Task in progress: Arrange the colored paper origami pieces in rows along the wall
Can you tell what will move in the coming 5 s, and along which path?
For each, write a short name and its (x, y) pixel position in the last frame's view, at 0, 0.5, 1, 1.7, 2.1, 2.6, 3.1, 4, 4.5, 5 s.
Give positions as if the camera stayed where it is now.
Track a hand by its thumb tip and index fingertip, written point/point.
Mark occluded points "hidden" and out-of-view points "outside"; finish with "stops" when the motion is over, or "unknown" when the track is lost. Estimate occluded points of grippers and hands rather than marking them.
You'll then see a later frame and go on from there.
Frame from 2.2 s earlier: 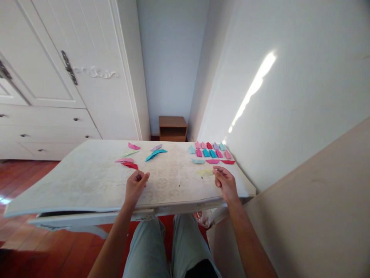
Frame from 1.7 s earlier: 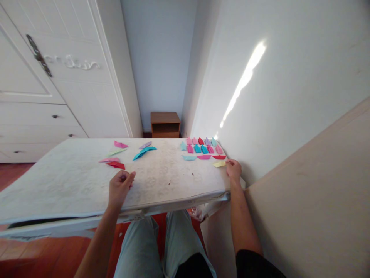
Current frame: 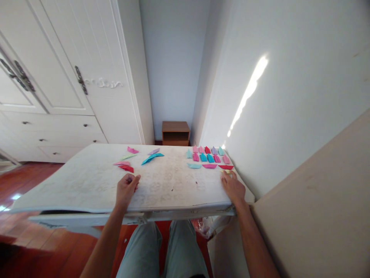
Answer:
red paper boat: (127, 168) (127, 168) (127, 168) (127, 168) (127, 168) (127, 168) (127, 169) (142, 168) (174, 164) (211, 168)
left hand: (140, 176)/(135, 183) (138, 177)/(133, 183) (137, 182)/(136, 177) (138, 178)/(139, 180) (138, 181)/(140, 183) (118, 175)/(120, 169) (118, 172)/(122, 167) (134, 164)/(136, 170) (165, 163)/(164, 166) (209, 168)/(207, 169)
right hand: (224, 177)/(224, 172) (226, 178)/(230, 171) (226, 180)/(227, 178) (188, 180)/(187, 176) (180, 182)/(180, 178) (182, 184)/(181, 180) (181, 180)/(181, 180) (182, 178)/(181, 178) (183, 176)/(181, 178) (186, 178)/(185, 182)

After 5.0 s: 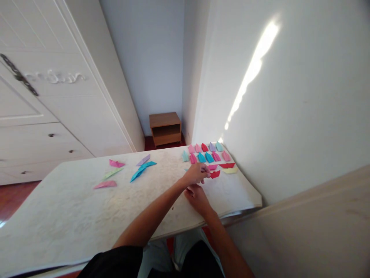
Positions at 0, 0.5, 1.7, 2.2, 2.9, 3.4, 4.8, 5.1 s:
left hand: (211, 176)/(210, 176) (206, 174)/(206, 173) (212, 178)/(208, 173) (213, 177)/(208, 174) (212, 178)/(209, 171) (214, 177)/(210, 171) (193, 175)/(192, 169) (190, 173)/(191, 169)
right hand: (187, 191)/(186, 196) (185, 192)/(180, 190) (187, 193)/(181, 190) (186, 193)/(181, 193) (185, 195)/(180, 193) (185, 194)/(181, 194) (183, 191)/(178, 190) (184, 191)/(179, 190)

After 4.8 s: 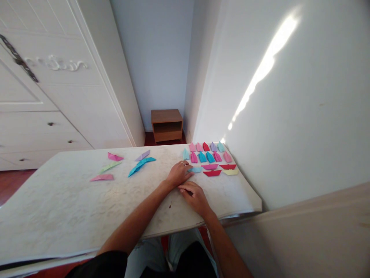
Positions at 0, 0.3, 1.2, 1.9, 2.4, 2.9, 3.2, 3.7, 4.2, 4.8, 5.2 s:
blue paper boat: (136, 168) (136, 168) (136, 168) (136, 168) (135, 172) (131, 167) (148, 160) (170, 175) (175, 175) (194, 178) (194, 177)
left hand: (192, 174)/(192, 167) (190, 172)/(191, 167) (189, 172)/(188, 166) (169, 183)/(170, 184) (169, 182)/(172, 178) (169, 182)/(171, 178) (167, 181)/(166, 183) (157, 166)/(165, 168) (166, 173)/(166, 173) (168, 173)/(169, 177) (169, 175)/(170, 178)
right hand: (182, 190)/(177, 188) (182, 190)/(177, 188) (183, 187)/(179, 187) (171, 180)/(170, 178) (143, 170)/(134, 172) (134, 172)/(129, 166) (146, 161)/(147, 155) (172, 174)/(167, 176) (187, 176)/(179, 178) (199, 176)/(199, 181) (205, 178)/(208, 172)

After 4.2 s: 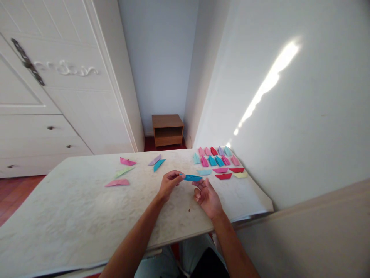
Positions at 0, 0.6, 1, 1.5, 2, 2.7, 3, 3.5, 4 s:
blue paper boat: (193, 178) (209, 181) (208, 180) stops
light pink paper boat: (117, 183) (117, 183) (117, 183) (117, 183) (117, 183) (117, 183) (117, 183) (120, 185) (125, 183)
left hand: (185, 176)/(184, 176) (187, 176)/(187, 180) (188, 178)/(186, 181) (190, 180)/(188, 182) (189, 180)/(188, 182) (182, 178)/(182, 180) (138, 181)/(139, 177) (107, 191)/(113, 186) (115, 192)/(117, 195)
right hand: (206, 179)/(197, 181) (214, 179)/(214, 184) (220, 180)/(221, 175) (206, 188)/(204, 179) (207, 187)/(206, 178) (198, 194)/(195, 190) (199, 194)/(196, 192) (199, 196)/(197, 193) (199, 199)/(196, 196)

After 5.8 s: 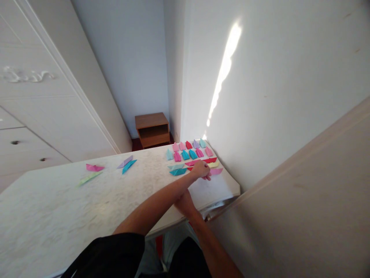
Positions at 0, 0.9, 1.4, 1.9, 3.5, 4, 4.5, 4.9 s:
left hand: (209, 171)/(210, 174) (211, 176)/(209, 175) (212, 172)/(209, 173) (216, 180)/(212, 176) (213, 176)/(209, 175) (216, 174)/(214, 172) (216, 174)/(214, 169) (207, 169)/(208, 167)

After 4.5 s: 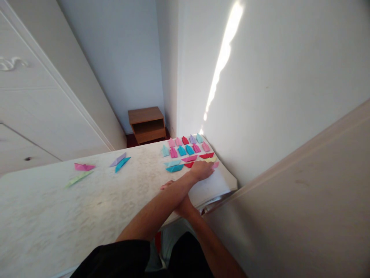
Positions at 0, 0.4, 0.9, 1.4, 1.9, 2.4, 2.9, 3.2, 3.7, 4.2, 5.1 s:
blue paper boat: (122, 164) (122, 164) (122, 164) (122, 164) (119, 169) (124, 174) (118, 188) (115, 199) (125, 204) (126, 198) (187, 174)
left hand: (213, 170)/(211, 165) (204, 166)/(206, 163) (131, 192)/(131, 194) (114, 203)/(117, 203) (114, 205)/(118, 204) (113, 203)/(117, 202) (110, 201)/(115, 201) (100, 203)/(115, 198) (109, 204)/(112, 204) (107, 203)/(109, 206) (113, 204)/(116, 203)
right hand: (166, 194)/(161, 193) (164, 197)/(161, 196) (163, 192)/(160, 193) (152, 188)/(150, 186) (111, 178)/(119, 163) (117, 178)/(122, 173) (119, 181)/(120, 183) (116, 199)/(116, 198) (132, 202)/(132, 193) (128, 196)/(133, 191) (190, 173)/(195, 170)

